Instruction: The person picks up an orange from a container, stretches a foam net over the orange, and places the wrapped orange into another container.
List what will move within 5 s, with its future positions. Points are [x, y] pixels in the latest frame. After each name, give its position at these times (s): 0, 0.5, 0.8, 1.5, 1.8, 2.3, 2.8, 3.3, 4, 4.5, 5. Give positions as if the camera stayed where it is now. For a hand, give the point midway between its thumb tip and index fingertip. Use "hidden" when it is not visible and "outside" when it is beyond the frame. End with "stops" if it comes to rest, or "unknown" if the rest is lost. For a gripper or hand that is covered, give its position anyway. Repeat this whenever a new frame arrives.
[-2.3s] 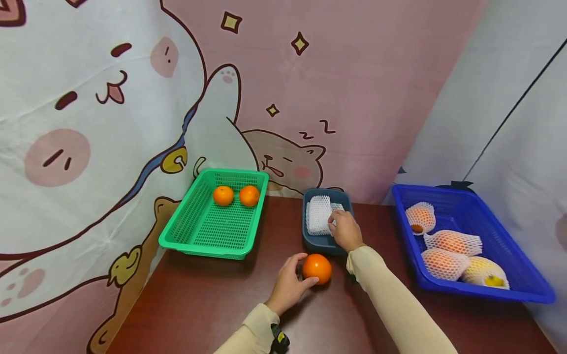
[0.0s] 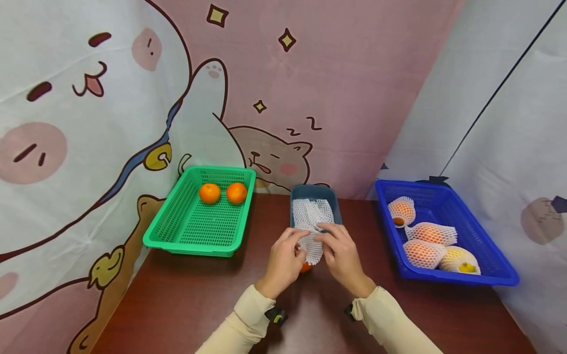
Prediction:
orange: [305, 264] [305, 264] [305, 264] [300, 254] [298, 254] [297, 253] [302, 247] [307, 253] [303, 253] [300, 253] [303, 246]
white foam net sleeve: [310, 247] [313, 246] [312, 249] [335, 244] [336, 246] [330, 253] [325, 256] [325, 248] [323, 247] [318, 245] [316, 241]
left hand: [314, 241] [312, 241] [305, 244] [300, 238] [302, 247] [304, 250] [307, 245] [313, 251] [308, 249] [311, 252] [301, 245]
right hand: [325, 239] [319, 242] [324, 246] [344, 239] [347, 241] [338, 247] [329, 247] [321, 247] [321, 247] [321, 250] [326, 246]

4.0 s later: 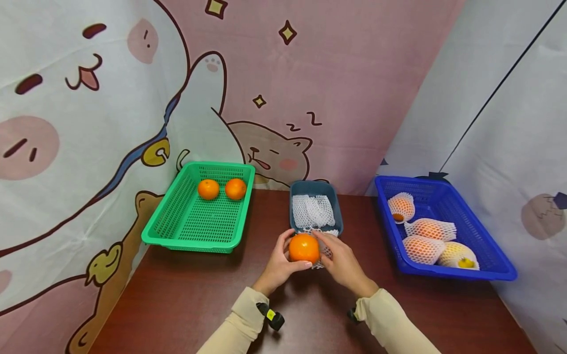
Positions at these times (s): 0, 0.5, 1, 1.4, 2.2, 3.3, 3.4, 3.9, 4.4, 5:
orange: [304, 250] [301, 250] [304, 243] [302, 247] [303, 244] [296, 240] [297, 242] [300, 243] [294, 236] [296, 239]
white foam net sleeve: [323, 244] [318, 242] [316, 238] [310, 228] [305, 224] [306, 230] [304, 232] [304, 234] [302, 232] [297, 234]
left hand: [308, 246] [311, 249] [302, 242] [301, 239] [305, 240] [301, 236] [302, 237] [302, 238] [298, 234] [297, 234]
right hand: [322, 244] [321, 246] [326, 243] [327, 244] [327, 242] [314, 253] [316, 246] [321, 243] [314, 252] [315, 253]

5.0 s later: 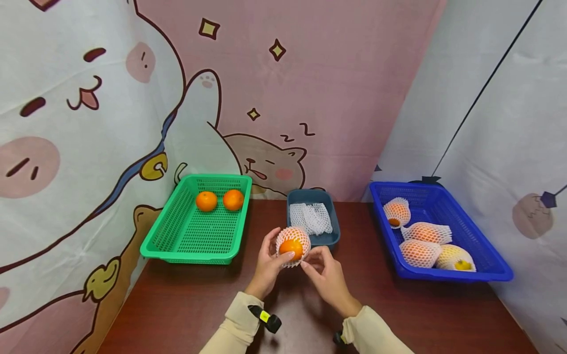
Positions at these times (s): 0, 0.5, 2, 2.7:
orange: [292, 246] [295, 250] [306, 262] [310, 266]
white foam net sleeve: [293, 241] [295, 243] [306, 262] [309, 265]
left hand: [294, 241] [297, 246] [304, 259] [311, 263]
right hand: [312, 260] [314, 248] [320, 254] [317, 264]

